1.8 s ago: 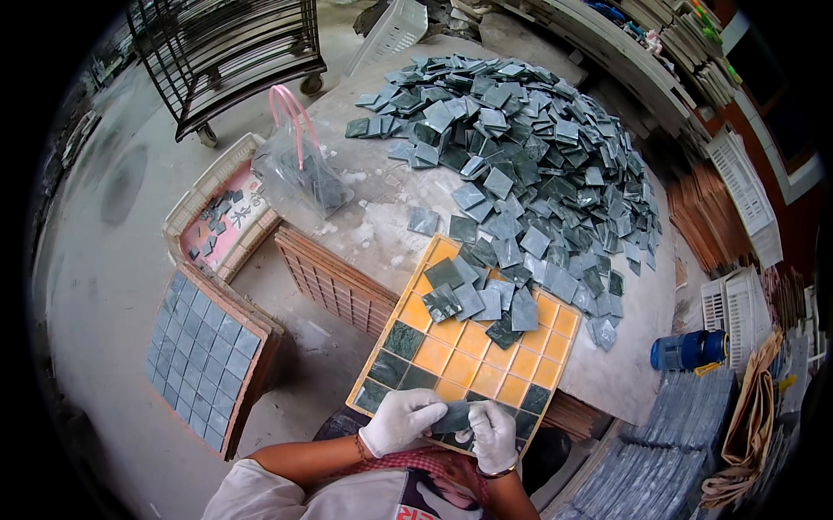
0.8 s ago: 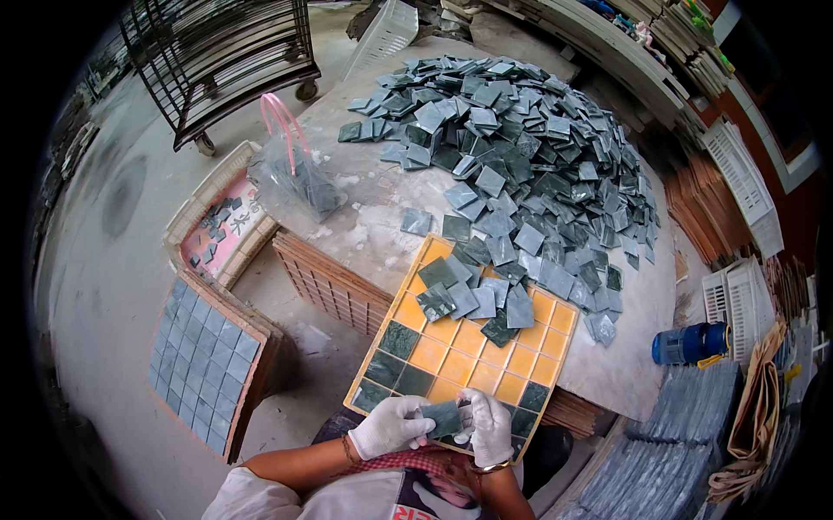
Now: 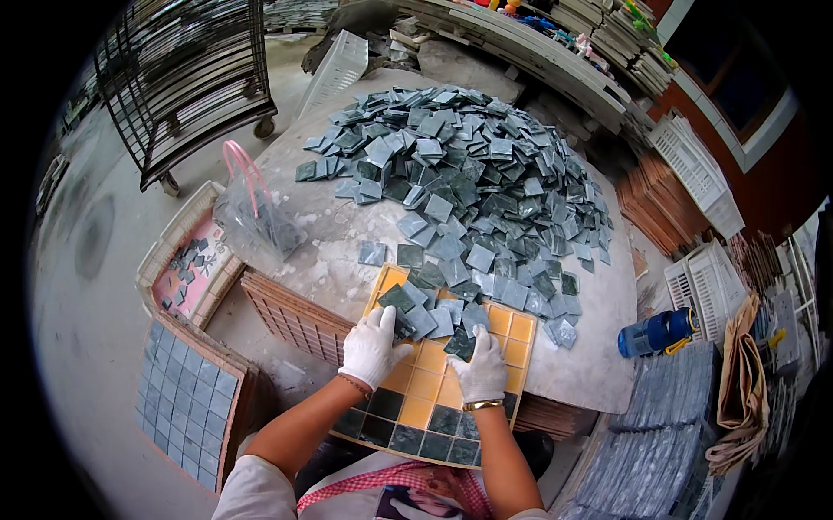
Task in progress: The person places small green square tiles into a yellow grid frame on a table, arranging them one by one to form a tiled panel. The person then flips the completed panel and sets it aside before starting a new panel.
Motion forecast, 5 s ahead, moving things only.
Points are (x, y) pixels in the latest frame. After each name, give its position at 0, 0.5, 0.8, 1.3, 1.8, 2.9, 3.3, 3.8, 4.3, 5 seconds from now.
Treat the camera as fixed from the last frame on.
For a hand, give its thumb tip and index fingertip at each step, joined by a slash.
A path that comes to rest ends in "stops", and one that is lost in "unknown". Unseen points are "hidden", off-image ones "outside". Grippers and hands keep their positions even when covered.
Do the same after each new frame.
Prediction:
dark green square tile: (461, 344) (454, 369) (418, 408) (443, 420) stops
veined green square tile: (404, 325) (347, 357) (360, 380) (394, 380) stops
grey-green square tile: (475, 316) (475, 316) (475, 316) (475, 316) (475, 316) (475, 316) (475, 316) (493, 354) (484, 393) (480, 399)
green square tile: hidden (459, 338) (459, 338) (459, 338) (455, 331) (429, 377) (421, 384) stops
grey-green square tile: (420, 321) (420, 321) (420, 321) (420, 321) (420, 321) (420, 321) (420, 321) (418, 330) (456, 395) (451, 388)
left hand: (403, 346)/(389, 309) (351, 374)/(342, 341) (364, 397)/(357, 362) (387, 396)/(398, 363) (397, 391)/(406, 362) (386, 386)/(389, 376) (399, 379)/(401, 361) (418, 343)/(415, 313) (438, 412)/(452, 381) (442, 381)/(444, 373)
right hand: (452, 357)/(479, 330) (440, 384)/(471, 353) (413, 425)/(427, 395) (429, 406)/(439, 383) (439, 342)/(445, 304) (430, 368)/(431, 364) (429, 382)/(435, 364) (490, 353)/(492, 341) (476, 388)/(472, 375) (480, 400)/(485, 386)

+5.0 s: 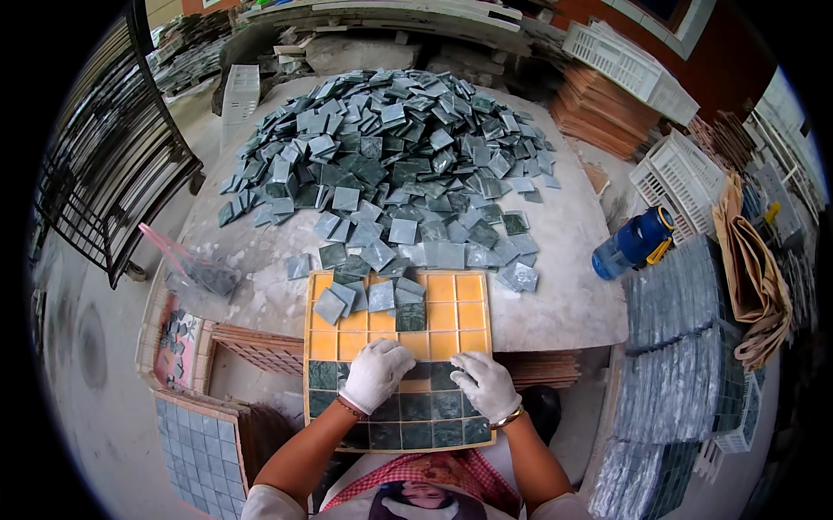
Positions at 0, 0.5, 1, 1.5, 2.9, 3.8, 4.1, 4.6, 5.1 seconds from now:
dark green square tile: (410, 317) (410, 317) (430, 312) (473, 339) (472, 345) (473, 344) (473, 360) (465, 385) hidden
grey-green square tile: (380, 296) (380, 296) (387, 298) (388, 307) (444, 345) stops
left hand: (408, 366)/(408, 358) (409, 384)/(412, 360) (391, 320)/(389, 285) (398, 334)/(384, 292) (425, 368)/(427, 348) (432, 388)/(435, 365) (450, 391)/(432, 355) (452, 408)/(457, 377) (167, 341)/(177, 334)
right hand: (454, 375)/(455, 358) (416, 333)/(417, 304) (443, 315)/(444, 303) (480, 328)/(477, 322) (482, 344)/(483, 329) (476, 346)/(481, 327) (483, 353)/(483, 338) (482, 381)/(482, 368) (477, 383)/(474, 368)

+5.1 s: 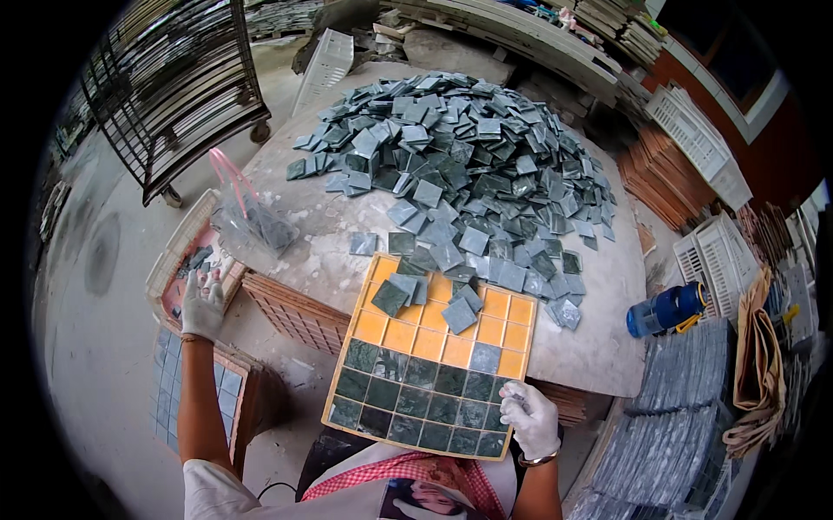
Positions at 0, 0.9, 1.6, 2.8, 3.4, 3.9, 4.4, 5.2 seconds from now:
grey-green square tile: (485, 357) (489, 352) hidden (509, 363) (506, 361) hidden hidden (516, 371)
grey-green square tile: (458, 316) (458, 316) (470, 316) (479, 354) (484, 357) (486, 356) (436, 371) hidden
grey-green square tile: (469, 298) (469, 298) (469, 298) (469, 298) (469, 298) (469, 298) (469, 298) (495, 304)
left hand: (202, 271)/(214, 267) (447, 346)/(444, 318) (475, 330)/(460, 302) (462, 372)/(466, 341) (467, 370)/(484, 346) (441, 377)/(445, 359) (430, 368)/(431, 360) (439, 309)/(441, 296)
right hand: (508, 400)/(508, 386) (481, 359)/(495, 347) (474, 400)/(485, 372) (505, 379)/(512, 356) (506, 373)/(504, 355) (479, 372)/(490, 344) (483, 374)/(481, 361) (495, 319)/(499, 302)

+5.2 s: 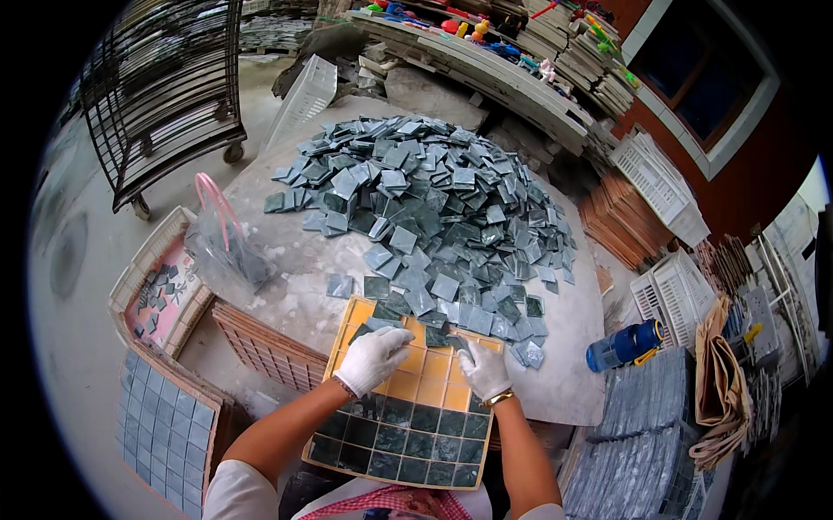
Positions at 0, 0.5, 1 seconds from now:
grey-green square tile: (457, 343) (457, 382) (451, 394)
left hand: (404, 350)/(406, 337) (421, 328)/(432, 311) (420, 368)/(432, 330)
right hand: (456, 356)/(460, 340) (458, 379)/(456, 366) (452, 387)/(446, 382)

